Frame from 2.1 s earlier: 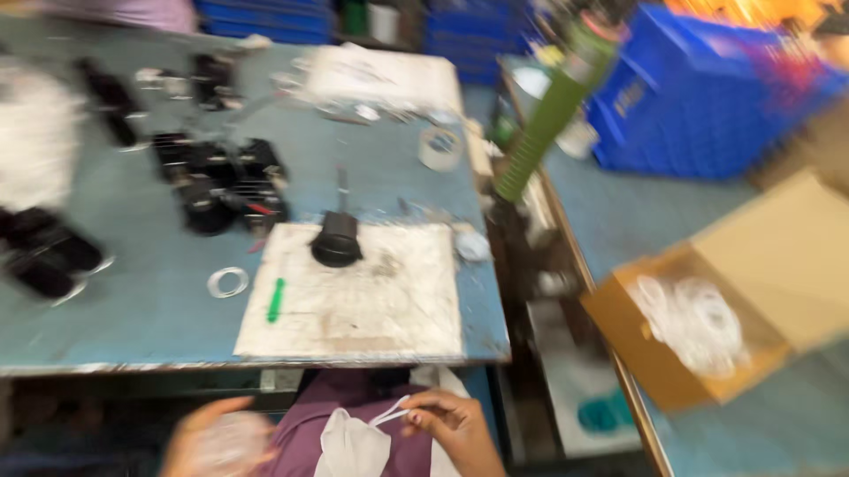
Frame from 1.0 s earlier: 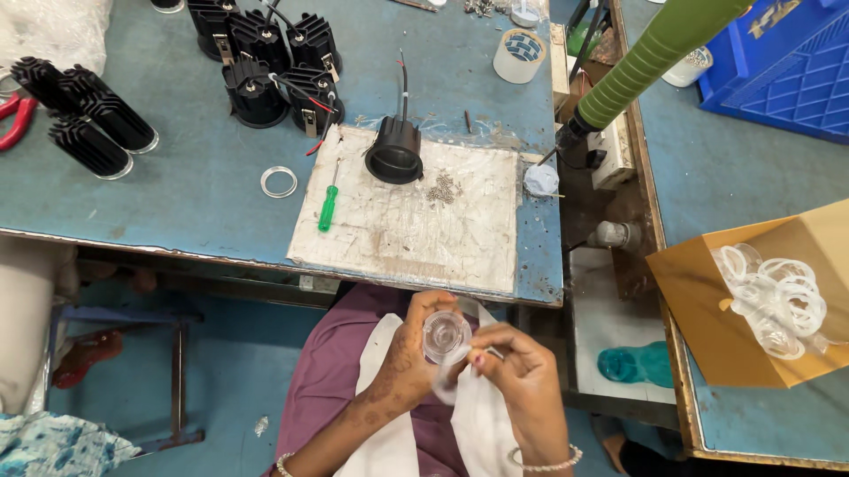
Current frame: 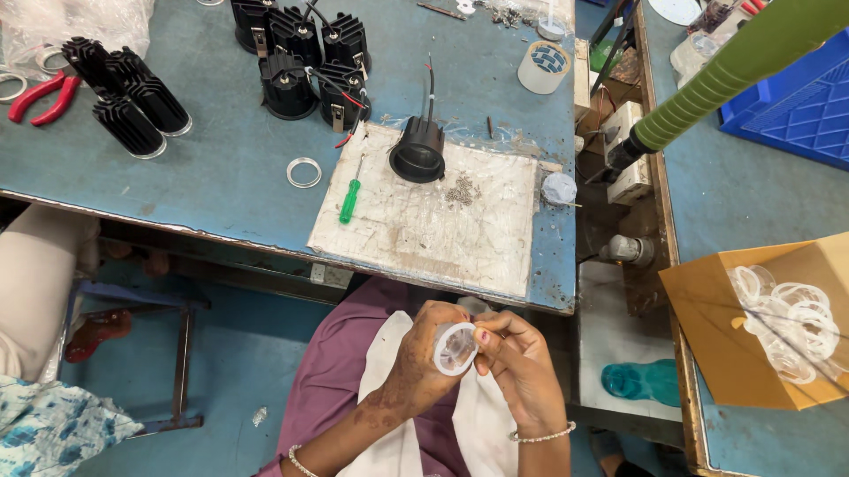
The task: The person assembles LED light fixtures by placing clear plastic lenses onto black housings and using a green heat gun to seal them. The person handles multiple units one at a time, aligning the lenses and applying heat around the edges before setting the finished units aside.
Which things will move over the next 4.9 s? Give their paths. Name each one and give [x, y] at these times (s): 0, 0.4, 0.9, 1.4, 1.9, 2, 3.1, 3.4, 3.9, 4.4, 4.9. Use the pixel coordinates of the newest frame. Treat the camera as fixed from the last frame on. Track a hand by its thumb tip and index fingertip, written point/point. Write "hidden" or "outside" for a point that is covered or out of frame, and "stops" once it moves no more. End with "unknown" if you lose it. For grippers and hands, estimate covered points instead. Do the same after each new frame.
clear plastic lens: [455, 346] [459, 355] [461, 359] [464, 348] [460, 342] [460, 343] [464, 354] [464, 358] [468, 362] [465, 343] [462, 346]
white translucent plastic ring: [456, 350] [460, 358] [465, 365] [464, 354] [467, 349] [467, 351] [466, 355] [467, 361] [472, 365] [467, 348] [462, 350]
left hand: [477, 352]/[461, 320] [479, 363]/[470, 329] [479, 367]/[475, 333] [484, 355]/[479, 323] [480, 356]/[472, 319] [479, 358]/[473, 321] [478, 364]/[475, 336] [479, 370]/[481, 339] [486, 374]/[485, 344] [475, 384]/[478, 320] [452, 341]/[461, 322]
right hand: [483, 335]/[482, 333] [489, 342]/[487, 339] [489, 351]/[489, 348] [481, 348]/[491, 331] [486, 343]/[484, 335] [487, 345]/[484, 339] [489, 352]/[486, 344] [491, 355]/[482, 343] [494, 353]/[488, 352] [494, 344]/[495, 341] [484, 349]/[487, 347]

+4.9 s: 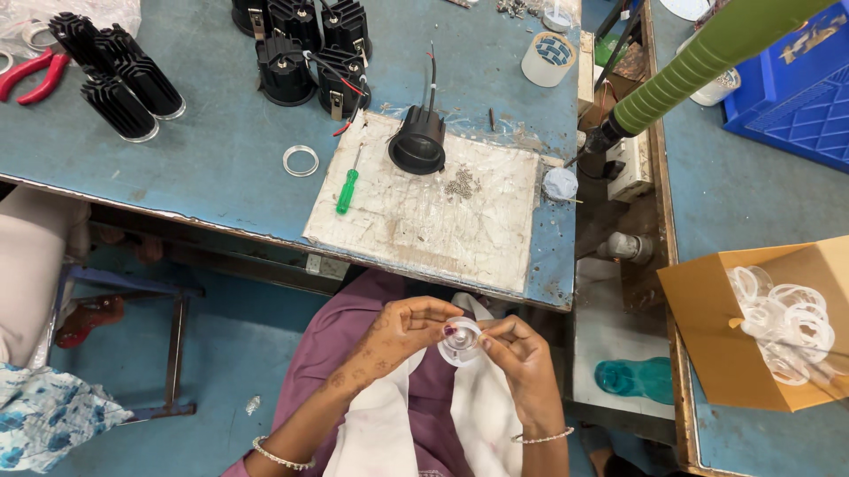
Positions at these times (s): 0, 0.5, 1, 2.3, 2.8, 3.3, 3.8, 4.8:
clear plastic lens: [460, 338] [450, 350] [446, 350] [448, 338] [455, 330] [457, 323] [463, 318] [453, 306]
white translucent plastic ring: [460, 342] [450, 351] [446, 350] [448, 340] [455, 330] [457, 323] [463, 318] [453, 306]
left hand: [451, 333]/[460, 314] [453, 337]/[456, 325] [450, 333]/[451, 325] [439, 328]/[447, 315] [437, 322]/[449, 309] [439, 316]/[450, 307] [446, 339]/[450, 311] [442, 330]/[448, 299]
right hand: [482, 341]/[485, 338] [472, 348]/[477, 347] [471, 347]/[464, 334] [473, 348]/[462, 329] [479, 345]/[465, 328] [476, 345]/[464, 324] [479, 337]/[468, 317] [461, 329]/[459, 302]

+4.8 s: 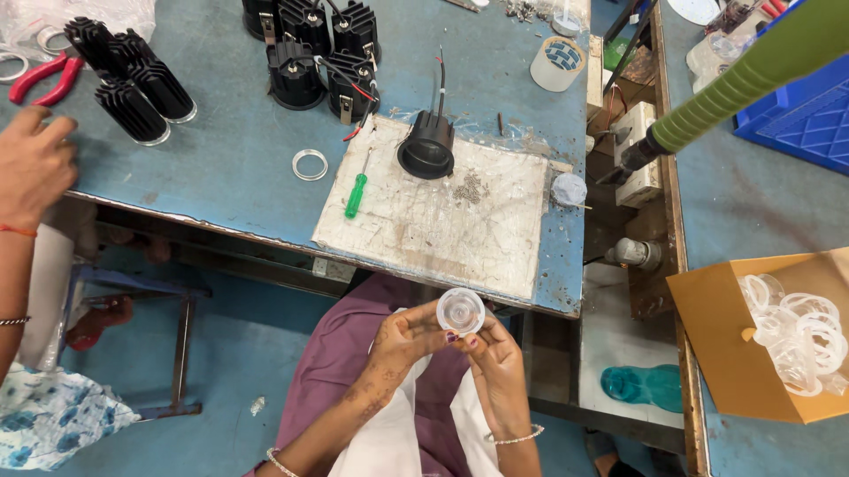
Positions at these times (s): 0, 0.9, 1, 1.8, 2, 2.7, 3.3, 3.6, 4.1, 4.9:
clear plastic lens: [460, 311] [467, 307] [484, 303] [547, 337] [552, 339] [559, 377] [514, 347] [496, 326] [499, 315] [481, 288]
white translucent plastic ring: [460, 311] [467, 307] [484, 303] [547, 337] [552, 339] [559, 377] [514, 347] [496, 326] [499, 315] [479, 288]
black LED housing with wire: [427, 146] [427, 146] [427, 146] [436, 160] [432, 230] [451, 255] [440, 255] [439, 259] stops
left hand: [450, 336]/[456, 304] [455, 329]/[453, 270] [455, 314]/[456, 275] [417, 151]/[416, 131] [418, 215]/[412, 197] [442, 241]/[437, 221] [436, 235]/[454, 231] [427, 307]/[453, 234] [438, 298]/[456, 232] [435, 300]/[456, 232]
right hand: [469, 335]/[466, 308] [478, 330]/[480, 293] [497, 327]/[494, 290] [560, 364]/[552, 332] [569, 364]/[557, 335] [579, 403]/[573, 368] [529, 369]/[525, 334] [511, 348]/[509, 313] [515, 334]/[518, 303] [488, 308]/[504, 276]

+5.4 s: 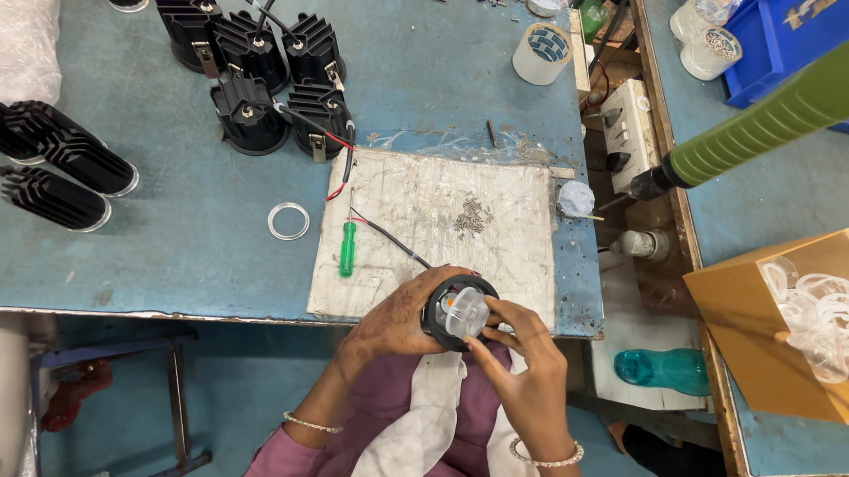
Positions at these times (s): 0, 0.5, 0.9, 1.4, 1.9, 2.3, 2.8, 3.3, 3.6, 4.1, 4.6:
clear plastic lens: [464, 313] [458, 310] [457, 308] [454, 309] [452, 306] [449, 306] [447, 306] [452, 304] [454, 306] [454, 297] [462, 289]
black LED housing with wire: [460, 313] [458, 312] [456, 313] [455, 313] [455, 311] [454, 310] [455, 309] [458, 308] [462, 313] [462, 303] [472, 294]
left hand: [460, 351]/[470, 272] [457, 350]/[468, 275] [452, 349]/[466, 276] [447, 352]/[463, 276] [447, 351]/[462, 277] [447, 351]/[461, 274] [448, 350]/[463, 275] [447, 348]/[462, 271] [458, 350]/[471, 272] [431, 263]/[440, 222] [448, 222]/[444, 220]
right hand: [469, 342]/[489, 298] [457, 337]/[483, 299] [451, 333]/[476, 298] [444, 329]/[467, 298] [442, 325]/[463, 294] [442, 325]/[463, 293] [441, 327]/[456, 301] [440, 326]/[462, 290] [470, 347]/[491, 282] [445, 335]/[477, 275] [478, 333]/[516, 272]

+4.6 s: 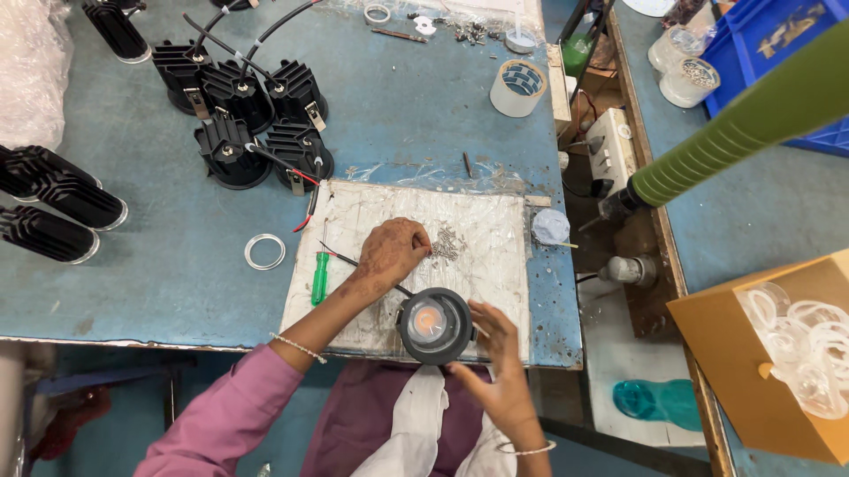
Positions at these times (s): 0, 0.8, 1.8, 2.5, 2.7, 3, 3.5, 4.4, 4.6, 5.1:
green electric screwdriver: [743, 133] [780, 96] [736, 315] [699, 313] [668, 324] [611, 323] [575, 322] [538, 294] [530, 290] [519, 280]
left hand: [426, 252]/[423, 250] [443, 260]/[446, 260] [469, 393]/[468, 380] [443, 382]/[440, 315] [409, 361]/[429, 321] [407, 350]/[423, 321] [415, 345]/[419, 320] [414, 345]/[419, 320] [414, 346]/[419, 322] [414, 346]/[422, 314]
right hand: [448, 364]/[486, 302] outside/[749, 123] [828, 426]/[598, 331] [760, 381]/[602, 292] [687, 376]/[557, 287] [626, 372]/[521, 286] [587, 375]/[500, 285] [552, 339]/[482, 275] [542, 335]/[478, 273] [532, 325]/[474, 268]

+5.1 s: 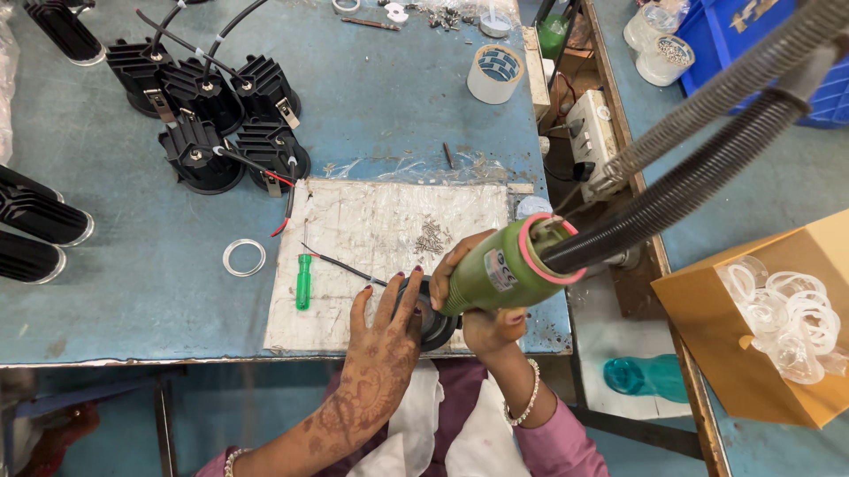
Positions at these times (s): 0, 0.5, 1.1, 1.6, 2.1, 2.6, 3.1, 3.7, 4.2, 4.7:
green electric screwdriver: [504, 269] [506, 259] [494, 266] [538, 244] [709, 283] [678, 308] [728, 299] [694, 338] [685, 329] [677, 320]
left hand: [404, 341]/[410, 308] [403, 342]/[407, 314] [405, 342]/[409, 313] [422, 355]/[420, 315] [422, 230]/[416, 230] [411, 217]/[406, 211] [406, 303]/[418, 290] [439, 393]/[456, 327] [437, 397]/[454, 325] [413, 376]/[392, 248]
right hand: [519, 315]/[459, 260] [525, 309]/[458, 257] [515, 317]/[453, 261] [568, 299]/[481, 241] [787, 353]/[602, 282] [748, 381]/[575, 305] [817, 381]/[608, 314] [809, 428]/[584, 337] [789, 412]/[573, 331] [761, 400]/[586, 318]

